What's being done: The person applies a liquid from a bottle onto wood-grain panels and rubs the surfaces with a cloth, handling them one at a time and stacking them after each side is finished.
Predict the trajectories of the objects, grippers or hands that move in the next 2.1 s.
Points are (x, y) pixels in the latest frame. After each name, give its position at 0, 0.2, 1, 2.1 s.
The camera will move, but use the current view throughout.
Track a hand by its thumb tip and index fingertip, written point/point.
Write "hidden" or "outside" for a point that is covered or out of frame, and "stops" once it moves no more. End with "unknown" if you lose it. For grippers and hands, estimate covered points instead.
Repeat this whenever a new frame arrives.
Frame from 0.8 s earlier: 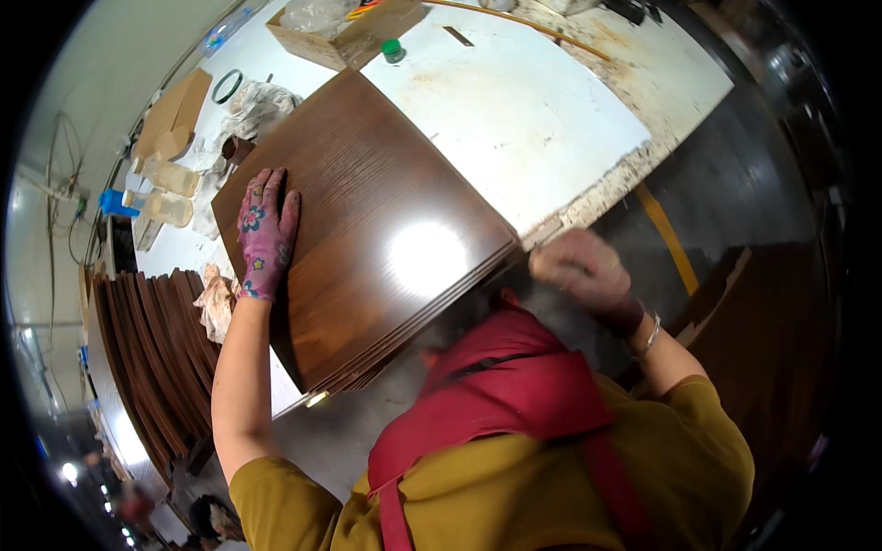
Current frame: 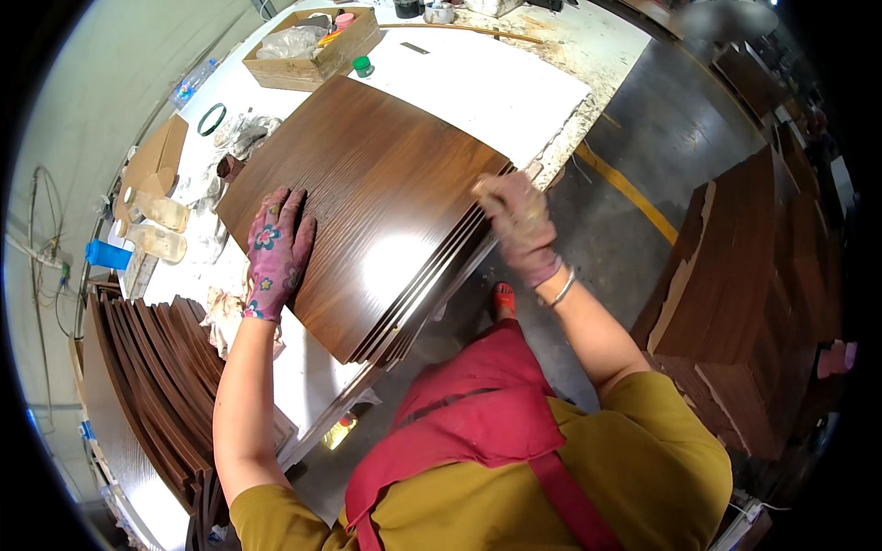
small sanding pad: (481, 186) (395, 292) (411, 265) hidden
left hand: (308, 220)/(298, 192) (309, 219)/(298, 191) (311, 218)/(298, 190) (393, 229)/(359, 212)
right hand: (478, 201)/(479, 191) (405, 302)/(393, 291) (424, 272)/(416, 268) (311, 332)/(311, 330)

